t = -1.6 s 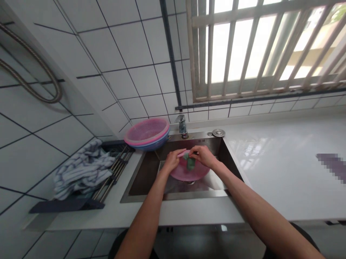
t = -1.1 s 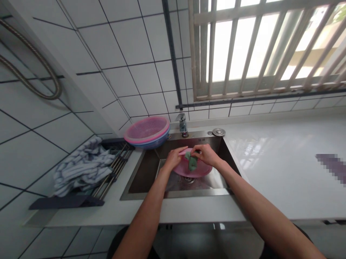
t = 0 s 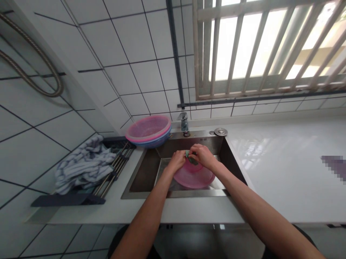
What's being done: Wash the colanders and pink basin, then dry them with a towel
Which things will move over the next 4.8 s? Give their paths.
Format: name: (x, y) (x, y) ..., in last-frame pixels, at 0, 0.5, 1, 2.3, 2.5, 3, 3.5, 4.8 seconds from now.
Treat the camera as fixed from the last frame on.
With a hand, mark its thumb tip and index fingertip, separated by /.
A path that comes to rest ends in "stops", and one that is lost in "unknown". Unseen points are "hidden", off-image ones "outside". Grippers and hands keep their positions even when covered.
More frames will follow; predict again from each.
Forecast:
small pink plastic basin: (194, 173) (194, 169) (189, 163) (188, 165) (192, 168) (193, 168) (189, 166) (191, 166)
green scouring cloth: (191, 158) (191, 157) (196, 150) (200, 154) (200, 153) (196, 156) (195, 153) (197, 149)
left hand: (183, 155)/(189, 153) (184, 155)/(191, 150) (177, 152)/(184, 146) (176, 153)/(184, 147) (179, 154)/(187, 148) (182, 155)/(190, 149) (178, 154)/(186, 148) (179, 152)/(185, 148)
right hand: (191, 155)/(191, 156) (192, 155)/(192, 154) (201, 150)/(197, 146) (202, 148)/(200, 148) (200, 147)/(196, 145) (193, 149)/(190, 150) (197, 152)/(195, 150) (202, 144)/(200, 144)

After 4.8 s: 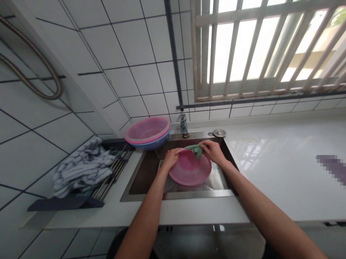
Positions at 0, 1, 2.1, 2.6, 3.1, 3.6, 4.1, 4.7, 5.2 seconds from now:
small pink plastic basin: (190, 167) (196, 172) (192, 166) (192, 170) (189, 172) (191, 172) (187, 162) (190, 169) (189, 169)
left hand: (178, 154)/(185, 149) (184, 156)/(190, 153) (182, 152)/(181, 141) (183, 156)/(191, 152) (182, 156)/(188, 154) (181, 156)/(187, 153) (175, 151)/(180, 146) (181, 157)/(191, 151) (179, 157)/(188, 152)
right hand: (202, 145)/(199, 145) (193, 152)/(191, 152) (202, 152)/(202, 153) (195, 156)/(194, 157) (194, 156)/(193, 157) (195, 154)/(194, 155) (200, 151)/(200, 151) (197, 155)/(195, 155) (194, 155)/(192, 155)

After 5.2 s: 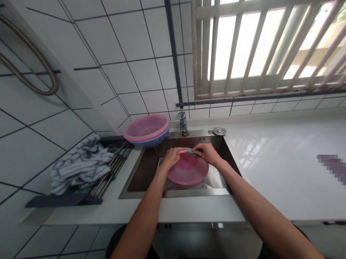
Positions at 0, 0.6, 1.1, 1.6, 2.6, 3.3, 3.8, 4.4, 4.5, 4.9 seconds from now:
left hand: (179, 156)/(188, 151) (178, 153)/(184, 146) (185, 154)/(192, 151) (184, 155)/(191, 151) (179, 152)/(185, 142) (180, 153)/(188, 146) (176, 150)/(180, 144) (183, 153)/(190, 148) (179, 153)/(186, 147) (182, 153)/(189, 147)
right hand: (193, 153)/(191, 153) (197, 152)/(195, 152) (191, 156)/(188, 156) (191, 156)/(188, 156) (197, 150)/(196, 150) (195, 152)/(193, 152) (199, 148)/(198, 149) (191, 155)/(189, 155) (193, 154)/(191, 154) (195, 153)/(193, 154)

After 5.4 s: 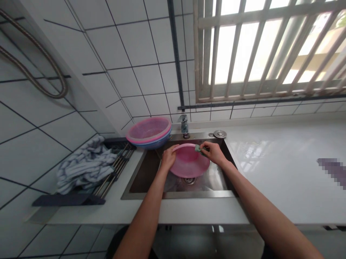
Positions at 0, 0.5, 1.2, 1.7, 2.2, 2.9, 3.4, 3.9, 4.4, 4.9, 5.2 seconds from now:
small pink plastic basin: (189, 161) (195, 168) (190, 163) (192, 163) (190, 165) (191, 163) (184, 164) (185, 162) (186, 164) (186, 168) (194, 164)
green scouring cloth: (198, 148) (190, 157) (187, 163) (194, 149) (193, 150) (198, 145) (185, 153) (181, 161) (180, 163) (186, 153) (193, 147)
left hand: (175, 151)/(180, 145) (185, 157)/(194, 152) (180, 147)/(184, 151) (189, 150)/(192, 150) (186, 147)/(187, 155) (185, 145)/(188, 154) (180, 146)/(181, 154) (181, 145)/(182, 155) (182, 146)/(182, 155) (182, 147)/(184, 157) (185, 152)/(188, 155)
right hand: (202, 150)/(200, 151) (193, 157)/(191, 157) (190, 161)/(189, 161) (197, 150)/(194, 148) (198, 149)/(195, 149) (199, 147)/(197, 147) (190, 153)/(187, 153) (183, 162)/(181, 163) (180, 165)/(178, 165) (188, 156)/(186, 156) (194, 148)/(192, 148)

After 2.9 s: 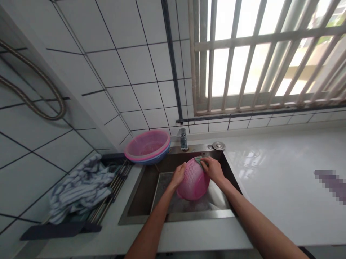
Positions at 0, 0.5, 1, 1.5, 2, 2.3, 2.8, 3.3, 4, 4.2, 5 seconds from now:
small pink plastic basin: (193, 180) (186, 181) (187, 179) (187, 181) (188, 186) (196, 181) (193, 186) (192, 180) (187, 184) (187, 182) (191, 181)
green scouring cloth: (199, 160) (186, 169) (182, 178) (181, 180) (187, 169) (194, 162) (184, 176) (188, 167) (185, 173) (188, 168) (194, 161)
left hand: (186, 162)/(189, 169) (181, 162)/(182, 170) (182, 162)/(183, 171) (183, 162)/(183, 171) (183, 163)/(185, 173) (186, 169)/(189, 171) (186, 165)/(184, 175) (184, 164)/(187, 172) (182, 166)/(185, 171) (184, 165)/(185, 172) (185, 164)/(188, 170)
right hand: (200, 163)/(198, 161) (191, 170)/(188, 169) (185, 180)/(182, 180) (182, 183)/(179, 183) (190, 172)/(187, 172) (195, 165)/(193, 164) (188, 179)/(186, 179) (191, 170)/(189, 170) (189, 174)/(186, 174) (193, 169)/(191, 168) (196, 163)/(195, 162)

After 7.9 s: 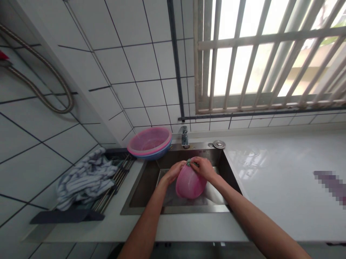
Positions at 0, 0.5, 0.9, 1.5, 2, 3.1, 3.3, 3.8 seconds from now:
small pink plastic basin: (191, 181) (188, 180) (188, 177) (188, 175) (192, 171) (188, 178) (188, 174) (190, 173)
green scouring cloth: (189, 163) (191, 161) (191, 158) (189, 160) (179, 175) (187, 163) (178, 174) (180, 174)
left hand: (187, 164)/(189, 166) (185, 159)/(187, 166) stops
right hand: (191, 165)/(189, 165) (193, 164)/(192, 164) (193, 160)/(192, 160) (191, 162)/(190, 162) (182, 175)/(183, 177) (189, 167)/(187, 167) (183, 174)/(183, 175) (181, 177)/(181, 178)

